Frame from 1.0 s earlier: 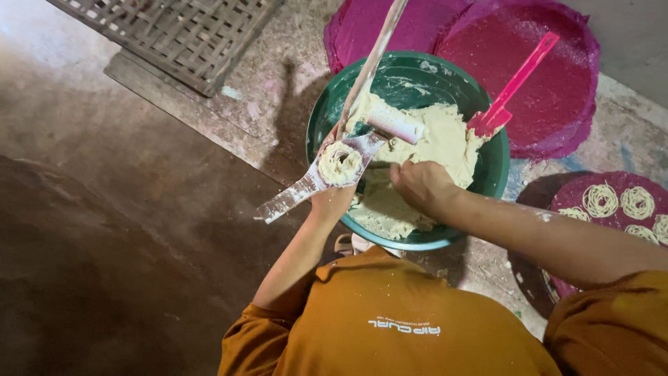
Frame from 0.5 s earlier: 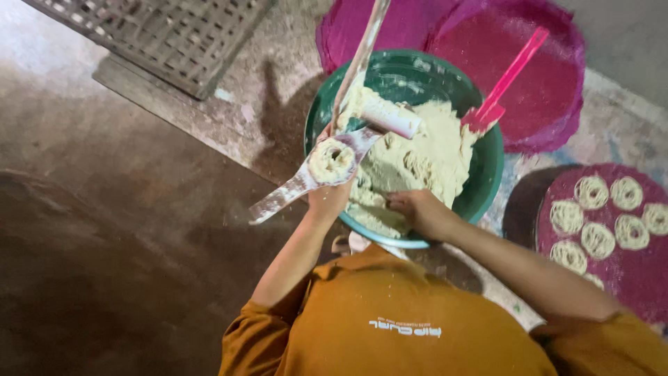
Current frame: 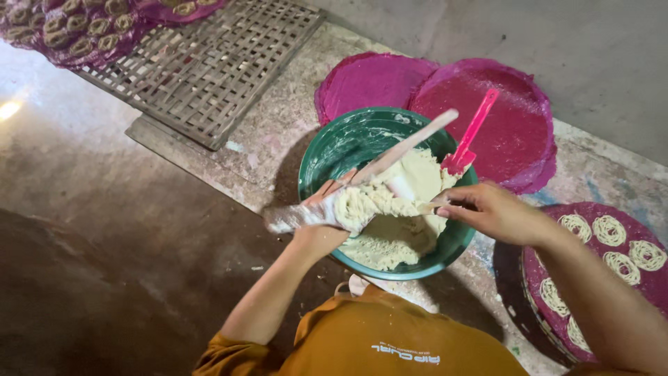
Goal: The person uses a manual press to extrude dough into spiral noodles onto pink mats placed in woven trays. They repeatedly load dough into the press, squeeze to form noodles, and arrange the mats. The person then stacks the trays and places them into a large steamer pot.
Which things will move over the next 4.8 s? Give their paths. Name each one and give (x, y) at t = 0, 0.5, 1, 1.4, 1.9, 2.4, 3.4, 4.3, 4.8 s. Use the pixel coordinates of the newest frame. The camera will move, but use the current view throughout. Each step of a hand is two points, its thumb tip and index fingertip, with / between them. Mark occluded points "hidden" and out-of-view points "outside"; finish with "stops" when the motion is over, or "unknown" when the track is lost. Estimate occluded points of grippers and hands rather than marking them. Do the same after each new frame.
wooden noodle press: (350, 198) (343, 181) (350, 163) (348, 160) (365, 183) (354, 196) (346, 176) (367, 149) (607, 313)
small wooden dough spatula: (426, 206) (420, 194) (387, 176) (392, 173) (419, 198) (393, 205) (374, 187) (383, 222) (387, 238)
left hand: (365, 214)/(361, 173) (354, 195)/(350, 182) (355, 182)/(337, 148) (359, 176)/(349, 151) (361, 190)/(352, 152) (357, 206)/(362, 190) (351, 191)/(345, 167) (372, 189)/(373, 175) (560, 321)/(562, 291)
right hand: (439, 212)/(432, 207) (461, 213)/(441, 194) (425, 213)/(413, 183) (416, 206)/(407, 190) (426, 204)/(422, 200) (455, 220)/(433, 204) (401, 213)/(389, 182) (433, 219)/(431, 186) outside

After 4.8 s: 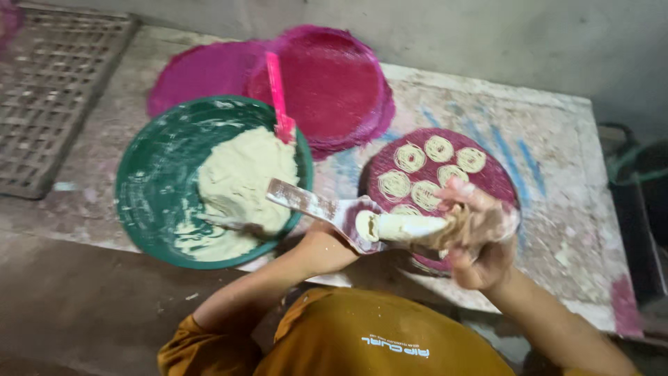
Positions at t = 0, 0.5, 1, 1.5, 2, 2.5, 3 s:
wooden noodle press: (397, 225) (441, 231) (552, 214) (527, 221) (472, 226) (454, 213) (457, 210)
round woven tray with pink mat and noodle spirals: (440, 193) (440, 193) (431, 206) (428, 213) (445, 204) stops
left hand: (383, 245)/(381, 218) (433, 250)/(432, 226) (386, 252)/(366, 222) (367, 164)/(370, 156) (426, 163)/(449, 150) (399, 150)/(409, 149) (405, 145)/(413, 146)
right hand: (450, 244)/(504, 200) (498, 275)/(520, 191) (535, 284)/(522, 233) (530, 275)/(511, 237) (528, 247)/(479, 265) (490, 234)/(474, 271) (495, 229)/(484, 268)

